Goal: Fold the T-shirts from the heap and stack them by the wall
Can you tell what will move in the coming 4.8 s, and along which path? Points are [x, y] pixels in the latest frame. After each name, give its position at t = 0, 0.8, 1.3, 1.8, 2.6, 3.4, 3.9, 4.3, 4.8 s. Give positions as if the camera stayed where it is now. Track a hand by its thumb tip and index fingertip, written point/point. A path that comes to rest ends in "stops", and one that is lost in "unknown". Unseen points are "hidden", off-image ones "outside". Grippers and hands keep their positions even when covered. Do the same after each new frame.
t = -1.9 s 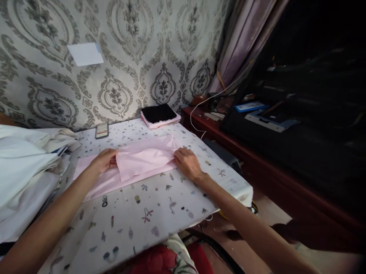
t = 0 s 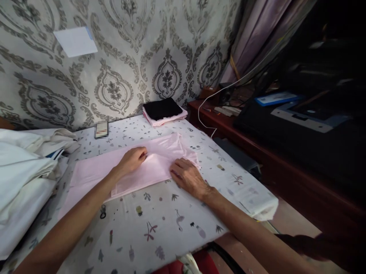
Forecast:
pink T-shirt: [134, 172] [137, 169] [136, 168] [141, 167] [138, 169] [133, 168] [137, 167] [137, 165] [153, 161]
left hand: [144, 155]/[143, 157] [144, 148]/[147, 149] [144, 152]/[146, 152] [141, 156]/[144, 150] [146, 172]/[147, 159] [83, 168]/[84, 160] [82, 166]/[77, 164] [77, 164]/[76, 161] [135, 139]/[132, 136]
right hand: [171, 171]/[171, 173] [172, 170]/[172, 173] [171, 170]/[172, 172] [187, 161]/[184, 162] [172, 163]/[163, 157] [134, 169]/[132, 161] [71, 218]/[70, 209] [73, 202]/[72, 196] [138, 182]/[138, 174]

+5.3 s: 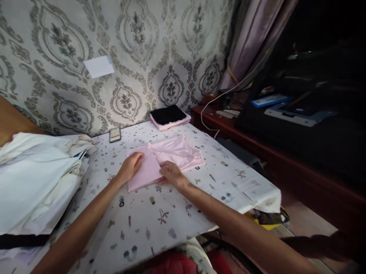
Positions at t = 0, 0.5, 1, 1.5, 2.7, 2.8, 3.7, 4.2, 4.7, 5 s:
left hand: [142, 157]/[144, 155] [146, 147]/[149, 145] [143, 142]/[145, 144] [131, 151]/[131, 154] [128, 147]/[129, 150] [126, 147]/[128, 149] [136, 159]/[138, 160] [129, 187]/[134, 189] [133, 181]/[135, 181] [145, 173]/[143, 163]
right hand: [157, 171]/[158, 167] [158, 156]/[154, 156] [159, 156]/[156, 157] [142, 155]/[146, 147] [146, 154]/[147, 149] [150, 149]/[148, 147] [144, 163]/[140, 161] [157, 173]/[155, 177] [157, 170]/[148, 169] [131, 157]/[135, 149]

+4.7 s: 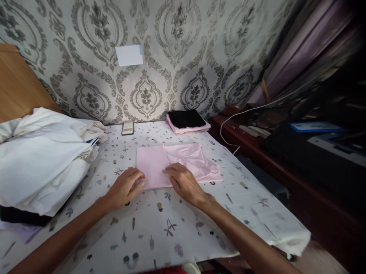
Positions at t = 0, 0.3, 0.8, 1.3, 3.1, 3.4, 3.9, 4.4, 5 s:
pink T-shirt: [175, 162] [177, 163] [176, 165] [177, 165] [195, 162] [198, 157] [199, 159] [192, 164] [191, 164]
left hand: [144, 181]/[145, 181] [155, 175]/[154, 163] [148, 157]/[145, 149] [146, 172]/[139, 158] [202, 161]/[198, 152] [207, 181]/[206, 161] [198, 182]/[207, 169] [190, 157]/[188, 150] [176, 144]/[175, 144]
right hand: [170, 175]/[160, 172] [144, 155]/[148, 147] [152, 153]/[156, 147] [152, 153]/[155, 147] [217, 144]/[206, 147] [205, 151]/[204, 144] [214, 155]/[207, 149] [196, 147]/[194, 143] [196, 147]/[194, 143]

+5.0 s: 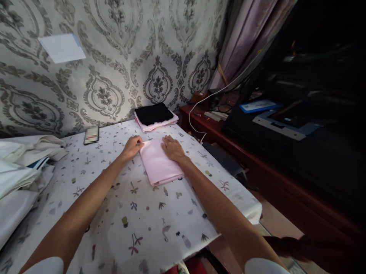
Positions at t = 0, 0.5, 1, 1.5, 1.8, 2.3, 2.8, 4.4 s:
pink T-shirt: [161, 161] [160, 160] [160, 162] [162, 162] [163, 163] [163, 163] [143, 170] [158, 113]
left hand: [143, 144]/[141, 144] [144, 142]/[143, 143] [153, 182]/[153, 179] [148, 189]/[154, 184] [145, 184]/[146, 177] [153, 173]/[149, 169] [128, 171]/[130, 170] [137, 125]/[136, 123]
right hand: [162, 144]/[162, 139] [162, 144]/[162, 139] [151, 152]/[151, 147] [151, 153]/[151, 146] [156, 149]/[154, 143] [171, 150]/[172, 138] [152, 153]/[155, 146] [146, 116]/[147, 111]

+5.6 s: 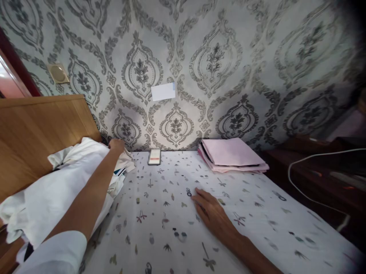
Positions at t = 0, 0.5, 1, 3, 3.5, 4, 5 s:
white T-shirt with dark zigzag stripes: [123, 159] [110, 135] [152, 145] [175, 245] outside [190, 254] [194, 258]
left hand: [128, 144]/[125, 145] [92, 117]/[96, 115] [151, 113]/[147, 117] [94, 211]/[109, 193] outside/[45, 137] [130, 174]/[134, 174] [135, 190]/[137, 183]
right hand: [197, 204]/[190, 198] [197, 203]/[190, 198] [189, 193]/[199, 161] [259, 217]/[253, 212] unknown

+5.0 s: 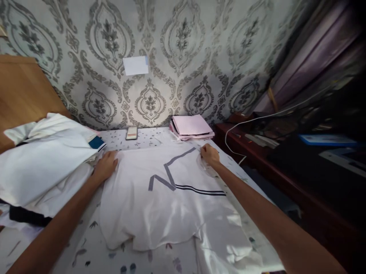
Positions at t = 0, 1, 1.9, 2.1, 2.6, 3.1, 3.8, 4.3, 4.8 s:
left hand: [116, 158]/[118, 154] [127, 160]/[129, 149] [137, 156]/[140, 151] [141, 158]/[144, 152] [108, 167]/[106, 160] [109, 183]/[105, 183] [98, 189]/[96, 186] [100, 191]/[97, 192] [107, 181]/[99, 176]
right hand: [203, 148]/[202, 149] [128, 157]/[131, 154] [173, 141]/[173, 138] [174, 140]/[173, 140] [150, 177]/[147, 172] [120, 230]/[113, 231] [105, 216]/[116, 210] unknown

